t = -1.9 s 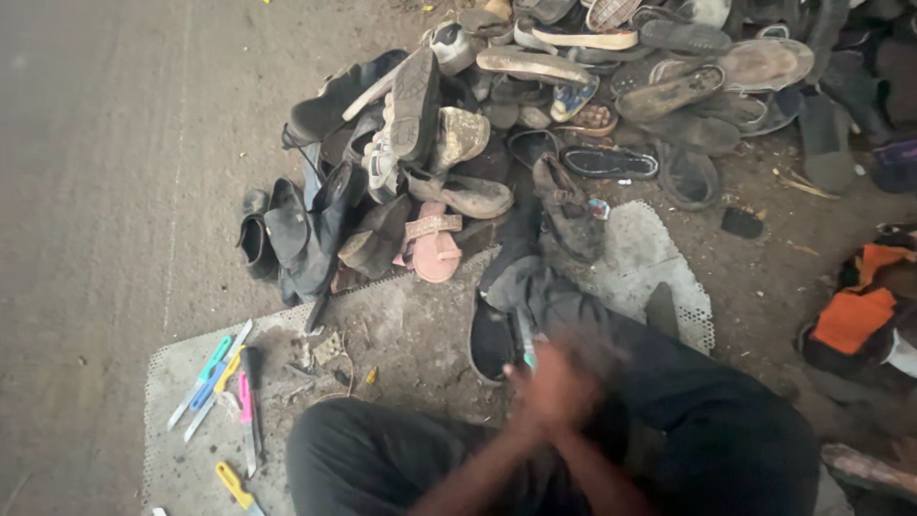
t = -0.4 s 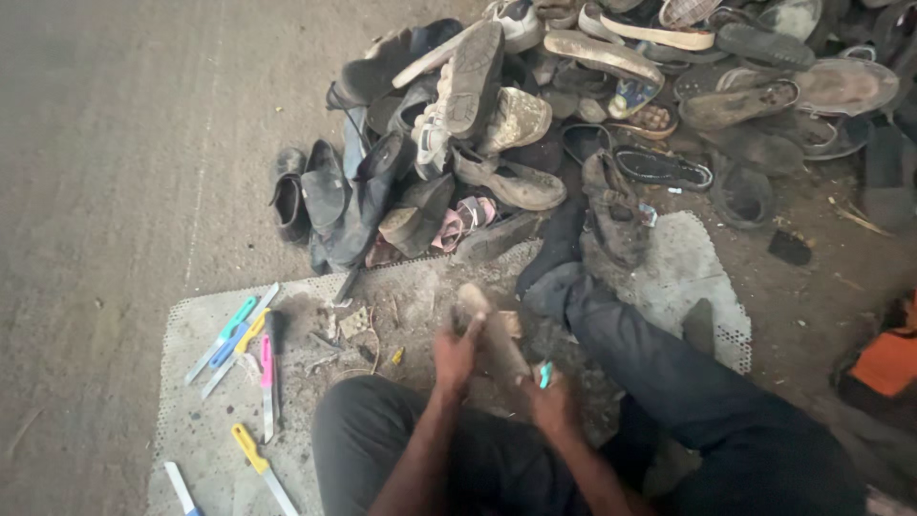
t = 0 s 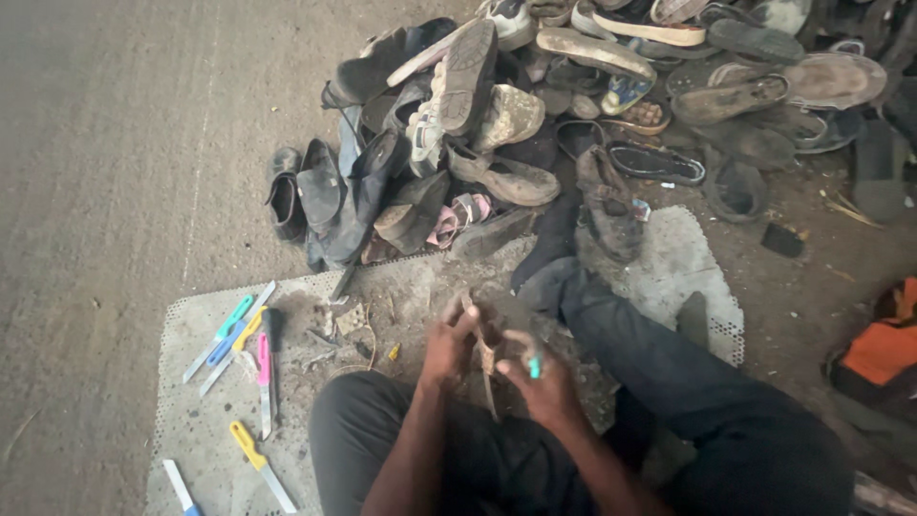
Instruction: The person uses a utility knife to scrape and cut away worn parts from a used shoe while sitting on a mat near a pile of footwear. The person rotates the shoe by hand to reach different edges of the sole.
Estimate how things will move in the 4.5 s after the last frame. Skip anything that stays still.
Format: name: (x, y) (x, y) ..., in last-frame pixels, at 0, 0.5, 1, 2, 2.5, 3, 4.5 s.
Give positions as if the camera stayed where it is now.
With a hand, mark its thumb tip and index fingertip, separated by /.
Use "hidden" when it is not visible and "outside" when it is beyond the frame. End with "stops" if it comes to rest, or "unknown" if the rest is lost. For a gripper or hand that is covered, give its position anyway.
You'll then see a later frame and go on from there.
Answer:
pink sandal: (486, 351) (499, 373) (508, 358) (463, 341) (503, 332) (497, 338) (490, 368)
teal-handled utility knife: (534, 365) (542, 341) (558, 328) (532, 334) (541, 327) (529, 328) (527, 338)
left hand: (473, 309)/(475, 293) (495, 312)/(507, 322) (518, 354)/(521, 357) (455, 301)/(462, 302) (516, 313)/(508, 299) (523, 347)/(495, 314) (506, 326)/(508, 335)
right hand: (499, 364)/(504, 343) (510, 358)/(508, 353) (528, 344)/(535, 340) (515, 348)/(523, 355) (532, 336)/(532, 339) (532, 336)/(534, 332) (532, 360)/(527, 359)

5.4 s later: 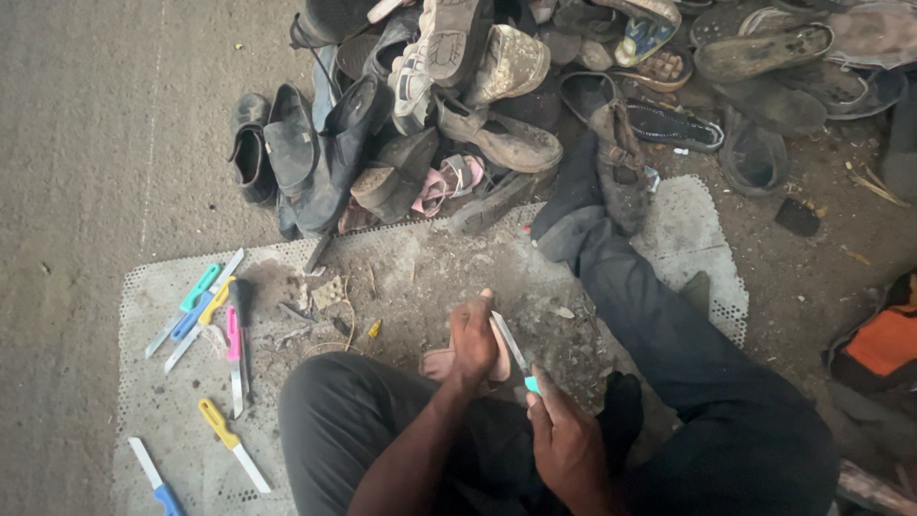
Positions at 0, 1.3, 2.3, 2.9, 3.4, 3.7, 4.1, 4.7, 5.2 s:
pink sandal: (476, 355) (476, 356) (477, 358) (481, 356) (476, 351) (470, 349) (467, 347) (466, 338) (449, 350)
teal-handled utility knife: (526, 374) (527, 375) (529, 359) (536, 366) (527, 349) (526, 375) (522, 374) (528, 361) (529, 363)
left hand: (484, 295)/(491, 322) (487, 294)/(492, 323) (494, 295)/(500, 325) (490, 286)/(493, 314) (490, 289)/(488, 317) (482, 287)/(485, 317) (479, 283)/(485, 316) (494, 280)/(484, 290) (499, 310)/(483, 316)
right hand: (532, 400)/(536, 365) (531, 400)/(537, 366) (535, 386)/(538, 359) (539, 391)/(541, 371) (525, 370)/(529, 353) (527, 395)/(531, 375) (524, 392)/(528, 367) (532, 379)/(534, 362) (532, 374)/(532, 359)

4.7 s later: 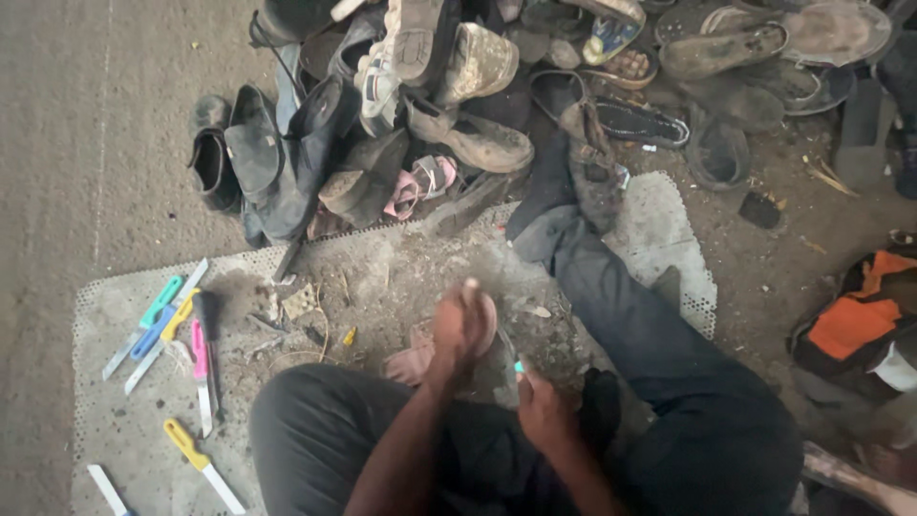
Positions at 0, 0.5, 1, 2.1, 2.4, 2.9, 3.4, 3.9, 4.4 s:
pink sandal: (453, 341) (436, 353) (447, 344) (455, 314) (460, 310) (469, 314) (472, 315) (470, 301) (455, 308)
teal-handled utility knife: (516, 361) (516, 363) (511, 381) (531, 383) (527, 372) (503, 350) (487, 378) (490, 380) (495, 356)
left hand: (481, 282)/(469, 292) (485, 311)/(469, 317) (476, 306)/(473, 306) (472, 305)/(467, 302) (477, 297)/(468, 304) (473, 292)/(474, 303) (469, 283)/(472, 305) (470, 337)/(461, 331) (467, 319)/(459, 323)
right hand: (521, 380)/(522, 363) (520, 374)/(520, 359) (512, 390)/(511, 376) (533, 412)/(530, 391) (530, 394)/(527, 373) (507, 366)/(509, 365) (495, 390)/(494, 378) (497, 393)/(490, 379) (497, 366)/(499, 359)

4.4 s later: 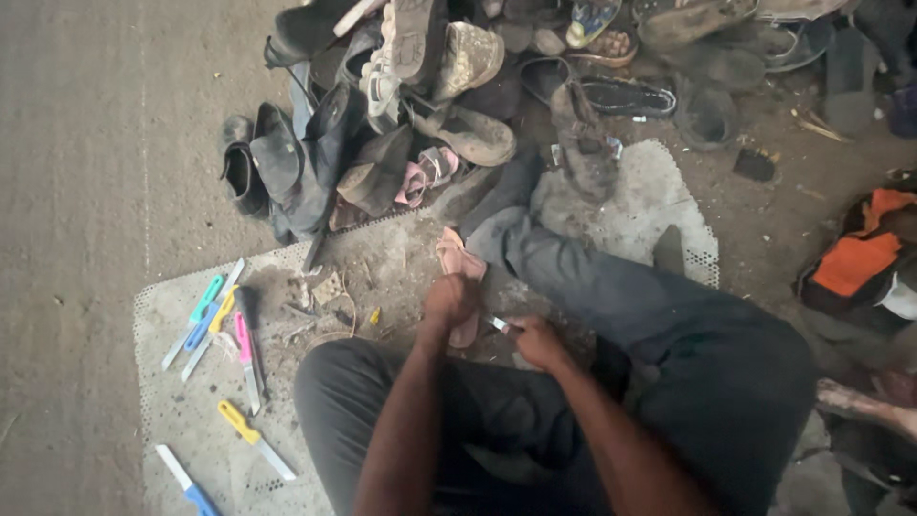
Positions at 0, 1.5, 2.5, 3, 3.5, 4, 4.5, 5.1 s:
pink sandal: (461, 284) (471, 288) (474, 286) (475, 276) (478, 276) (491, 285) (497, 287) (504, 280)
teal-handled utility knife: (500, 324) (518, 323) (518, 341) (510, 358) (518, 366) (543, 349) (541, 355) (544, 370)
left hand: (473, 292)/(466, 298) (478, 283)/(478, 284) (479, 275)/(473, 285) (467, 253)/(484, 263) (489, 310)/(487, 303) (511, 325)/(516, 323) (518, 313)/(522, 290) (518, 305)/(521, 307)
right hand: (502, 332)/(505, 327) (522, 333)/(527, 330) (523, 348)/(521, 344) (514, 368)/(517, 363) (519, 373)/(522, 364) (545, 360)/(547, 353) (543, 363)/(545, 357) (542, 382)/(544, 377)

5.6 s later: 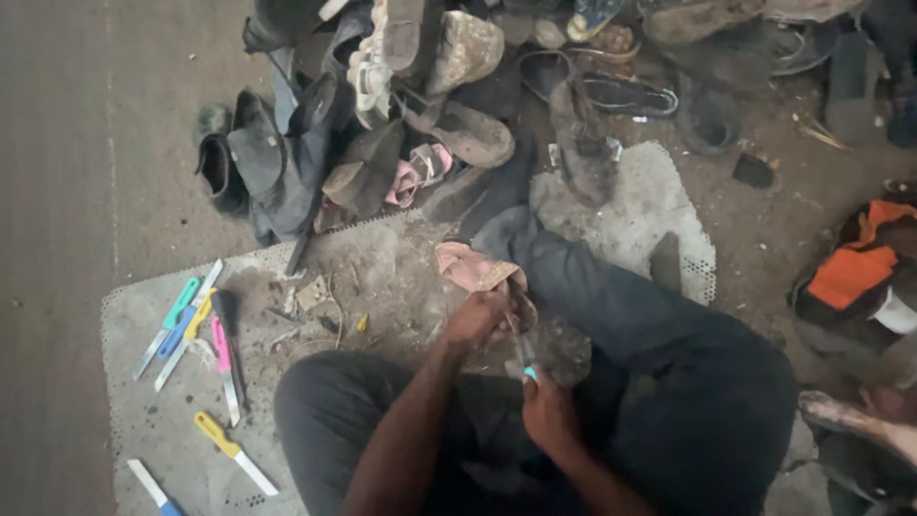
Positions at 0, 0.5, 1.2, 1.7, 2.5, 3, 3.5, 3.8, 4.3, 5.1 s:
pink sandal: (487, 280) (480, 283) (439, 302) (434, 304) (439, 291) (453, 302) (456, 290) (457, 284) (453, 286) (434, 290)
teal-handled utility knife: (527, 365) (527, 367) (518, 307) (518, 328) (495, 328) (505, 320) (502, 309) (499, 314) (498, 310) (475, 312)
left hand: (509, 309)/(511, 316) (507, 341)/(515, 327) (482, 278)/(472, 284) (478, 277)/(474, 280) (462, 262)/(471, 273) (456, 260)/(466, 268) (448, 263)/(457, 272) (475, 279)/(453, 268) (461, 305)/(462, 279) (439, 309)/(435, 314)
right hand: (525, 380)/(529, 372) (533, 381)/(531, 375) (521, 314)/(522, 306) (525, 335)/(522, 323) (498, 335)/(495, 330) (509, 326)/(508, 316) (504, 316)/(503, 304) (504, 320)/(499, 312) (503, 320)/(499, 311) (476, 320)/(475, 309)

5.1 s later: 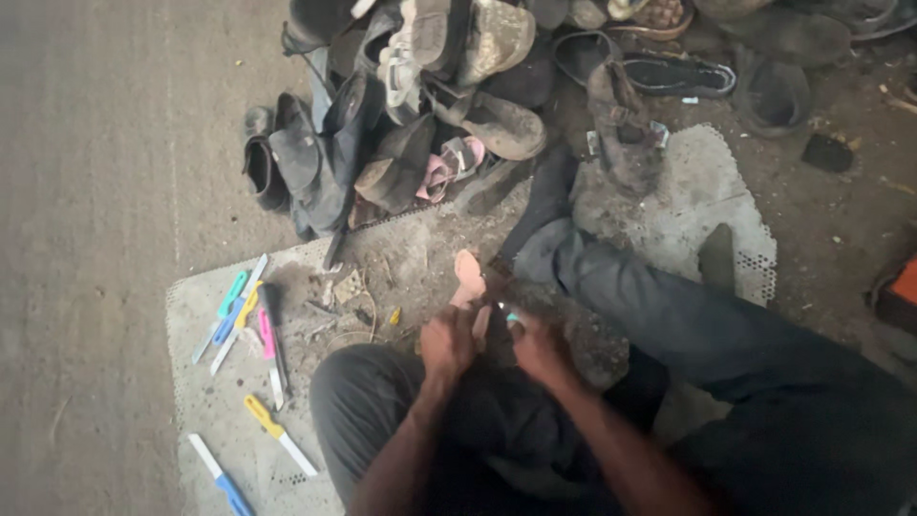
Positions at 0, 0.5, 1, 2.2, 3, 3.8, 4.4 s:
pink sandal: (468, 294) (474, 287) (482, 280) (452, 288) (476, 277) (457, 312) (462, 321)
teal-handled utility knife: (512, 317) (510, 325) (517, 327) (506, 305) (536, 319) (529, 349) (524, 326)
left hand: (472, 314)/(469, 317) (470, 302)/(466, 295) (493, 300)/(489, 306) (473, 293)/(468, 301) (481, 298)/(477, 306) (472, 334)/(474, 335) (480, 336)/(476, 346)
right hand: (512, 325)/(511, 314) (510, 329)/(512, 318) (517, 332)/(513, 323) (508, 310)/(507, 300) (539, 330)/(543, 319) (529, 349)/(529, 341) (533, 335)/(532, 321)

